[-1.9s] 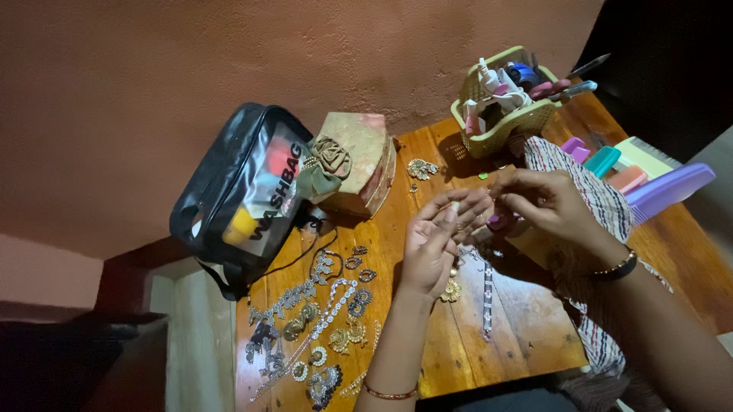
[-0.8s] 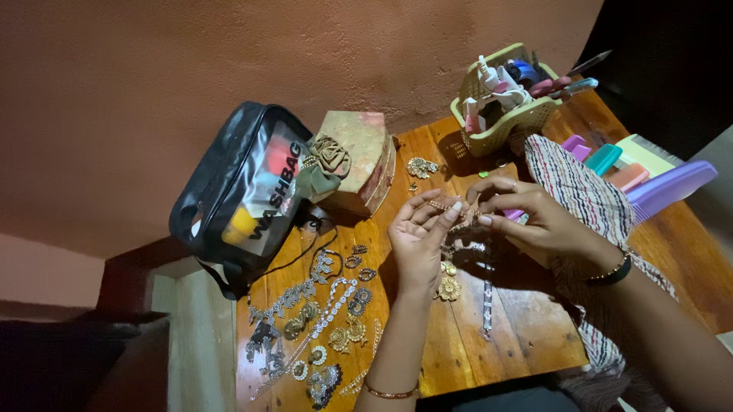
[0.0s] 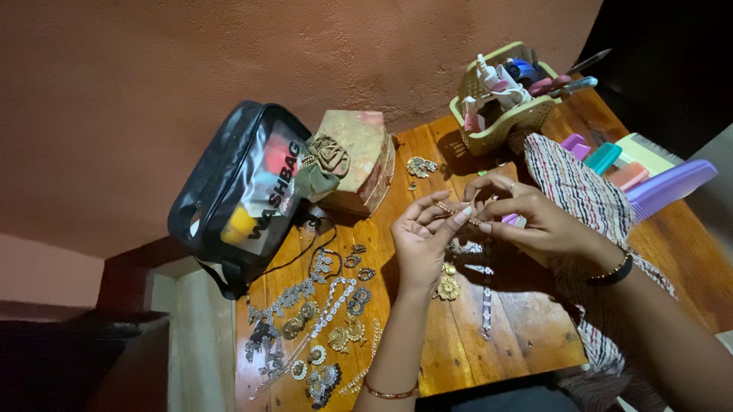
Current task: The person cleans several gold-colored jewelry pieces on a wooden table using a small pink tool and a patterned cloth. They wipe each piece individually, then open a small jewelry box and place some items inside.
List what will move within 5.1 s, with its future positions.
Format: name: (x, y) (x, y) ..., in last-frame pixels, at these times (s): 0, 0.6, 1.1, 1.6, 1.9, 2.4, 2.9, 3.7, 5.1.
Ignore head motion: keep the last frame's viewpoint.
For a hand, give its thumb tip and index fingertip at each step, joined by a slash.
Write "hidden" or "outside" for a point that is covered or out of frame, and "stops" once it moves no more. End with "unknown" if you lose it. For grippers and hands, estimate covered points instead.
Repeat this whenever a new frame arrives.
gold earring with chain: (463, 214) (463, 216) (462, 216) (460, 216) (457, 214) (456, 212) (461, 213) (454, 226) (487, 210)
left hand: (461, 215)/(448, 193) (462, 217)/(450, 194) (464, 216)/(450, 196) (464, 217)/(445, 194) (462, 218)/(446, 193) (462, 218)/(435, 188) (467, 218)/(444, 194) (435, 204)/(415, 188) (473, 223)/(475, 211)
right hand: (484, 233)/(479, 231) (484, 233)/(476, 228) (481, 235)/(474, 228) (479, 235)/(469, 226) (476, 235)/(465, 227) (474, 230)/(465, 225) (483, 215)/(480, 216) (479, 237)/(473, 237) (508, 192)/(498, 187)

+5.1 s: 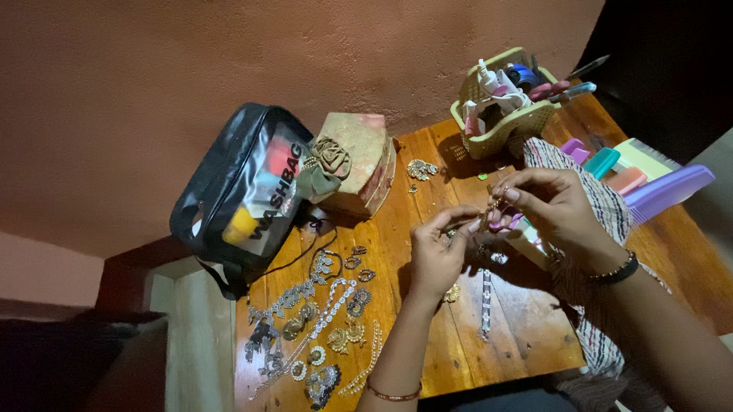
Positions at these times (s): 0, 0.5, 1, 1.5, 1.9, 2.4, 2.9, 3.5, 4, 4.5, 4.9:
gold earring with chain: (488, 212) (474, 213) (473, 218) (475, 218) (484, 207) (485, 203) (475, 215) (491, 203) (493, 206) (478, 202) (469, 208)
left hand: (474, 224)/(477, 212) (460, 214)/(462, 195) (459, 213)/(461, 198) (461, 217)/(466, 203) (468, 220)/(475, 205) (468, 218)/(477, 207) (459, 209)/(474, 199) (482, 223)/(482, 207) (477, 227)/(476, 215) (465, 218)/(464, 200) (461, 215)/(460, 198)
right hand: (510, 194)/(500, 188) (512, 204)/(502, 202) (494, 242)/(487, 244) (508, 206)/(499, 207) (516, 194)/(504, 193) (514, 193)/(502, 192) (518, 207)/(501, 207) (520, 191)/(509, 194) (520, 181)/(506, 184) (514, 172)/(504, 168) (488, 216)/(475, 183)

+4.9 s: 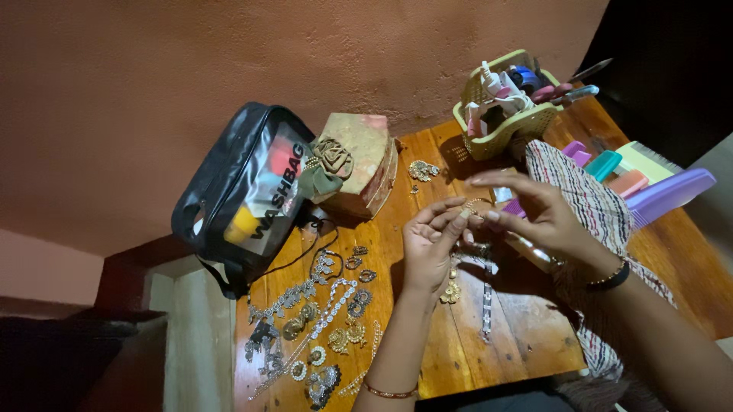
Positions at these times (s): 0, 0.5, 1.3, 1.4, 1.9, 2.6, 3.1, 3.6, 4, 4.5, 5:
left hand: (464, 216)/(463, 199) (466, 220)/(464, 208) (479, 225)/(470, 200) (480, 226)/(472, 199) (467, 218)/(462, 201) (467, 216)/(465, 203) (466, 217)/(461, 202) (469, 216)/(465, 196) (473, 219)/(473, 197) (467, 225)/(470, 195) (468, 218)/(463, 199)
right hand: (490, 217)/(478, 185) (490, 219)/(483, 207) (491, 217)/(483, 207) (492, 215)/(485, 206) (482, 223)/(476, 210) (486, 214)/(479, 192) (480, 223)/(472, 209) (483, 220)/(474, 214) (489, 206)/(475, 217) (491, 206)/(481, 219) (487, 214)/(480, 190)

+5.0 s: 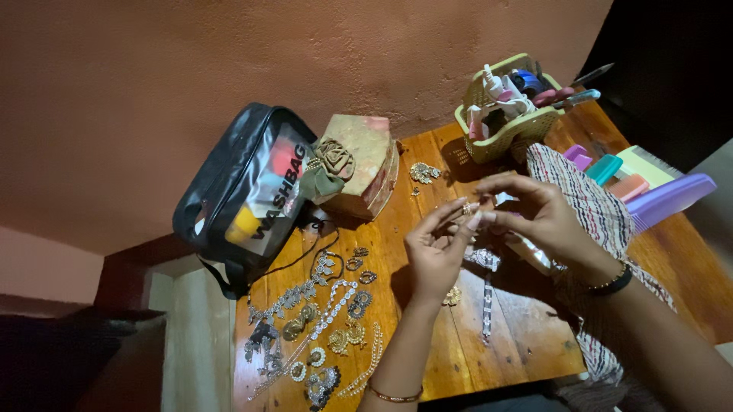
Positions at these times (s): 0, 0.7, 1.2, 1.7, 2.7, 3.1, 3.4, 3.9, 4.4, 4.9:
gold earring with chain: (472, 212) (479, 214) (480, 215) (467, 227) (474, 226) (480, 228) (481, 219) (475, 220) (469, 217) (476, 227)
left hand: (471, 220)/(466, 200) (469, 216)/(471, 207) (475, 225)/(482, 223) (454, 213)/(452, 213) (467, 225)/(471, 211) (485, 237)/(482, 213) (481, 227)/(475, 208) (475, 224)/(470, 210) (462, 216)/(462, 202) (467, 222)/(472, 207)
right hand: (490, 215)/(483, 191) (501, 197)/(492, 188) (501, 198)/(494, 187) (482, 222)/(478, 199) (490, 220)/(487, 188) (495, 210)/(490, 185) (497, 206)/(487, 191) (488, 215)/(476, 207) (486, 221)/(478, 190) (491, 212)/(481, 197)

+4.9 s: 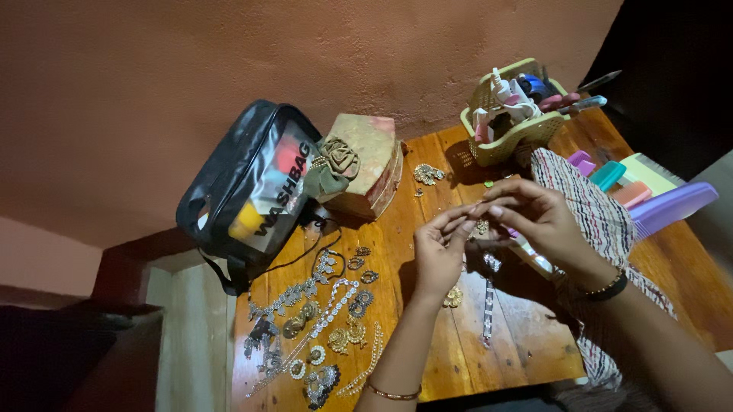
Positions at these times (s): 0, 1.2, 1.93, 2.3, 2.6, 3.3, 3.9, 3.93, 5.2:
gold earring with chain: (480, 225) (473, 223) (324, 232) (341, 223) (350, 222) stops
striped patterned cloth: (600, 232) (600, 232) (578, 269) (571, 264) (569, 266) (577, 266) (574, 272) (574, 274) (573, 280)
dark round earring: (416, 251) (416, 251) (416, 251) (416, 251) (416, 251) (416, 251) hidden hidden (438, 262)
left hand: (472, 220)/(476, 206) (484, 231)/(476, 219) (336, 227)/(328, 222) (348, 221)/(339, 212) (353, 225)/(342, 214) (356, 220)/(352, 217) (427, 251)/(417, 239) (428, 252)/(418, 241) (447, 271)/(435, 259)
right hand: (496, 211)/(486, 196) (490, 219)/(489, 208) (528, 170)/(549, 150) (527, 169)/(542, 155) (526, 173)/(540, 158) (529, 175)/(542, 158) (528, 179)/(537, 163) (528, 180)/(537, 163) (512, 198)/(518, 176)

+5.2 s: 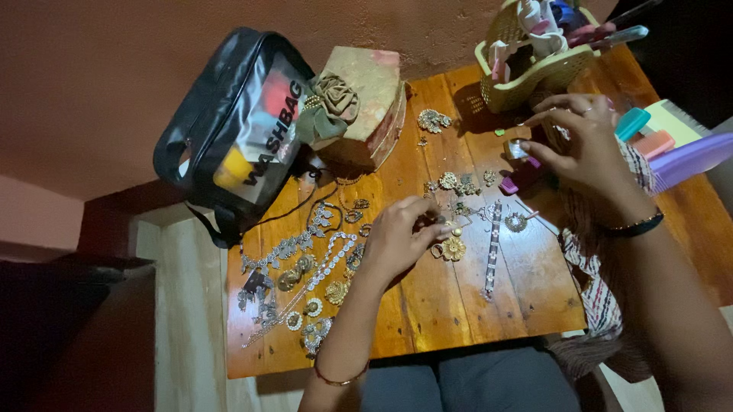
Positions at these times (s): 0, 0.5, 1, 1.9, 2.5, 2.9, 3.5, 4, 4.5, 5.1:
striped patterned cloth: (583, 240) (583, 235) (582, 237) (586, 232) (593, 224) (600, 214) (596, 218) (603, 221) (590, 231) (584, 234)
dark round earring: (440, 220) (444, 223) (451, 221) (458, 217) stops
small gold earring: (432, 185) (432, 185) (432, 185) (432, 185) (432, 185) (432, 185) (444, 187) (455, 177) (468, 188) (443, 133)
left hand: (449, 229)/(437, 216) (450, 251)/(441, 223) (458, 243)/(446, 221) (443, 221)/(437, 209) (435, 215)/(428, 186) (437, 213)/(423, 187) (452, 194)/(438, 175) (449, 179)/(447, 178) (462, 186)/(461, 190) (435, 136)/(433, 131)
right hand: (524, 152)/(532, 128) (536, 143)/(547, 118) (528, 162)/(535, 131) (537, 141)/(539, 123) (569, 135)/(597, 126) (600, 113)/(614, 120) (576, 126)/(591, 127) (580, 131)/(608, 141) (571, 159)/(606, 164) (556, 145)/(562, 152)

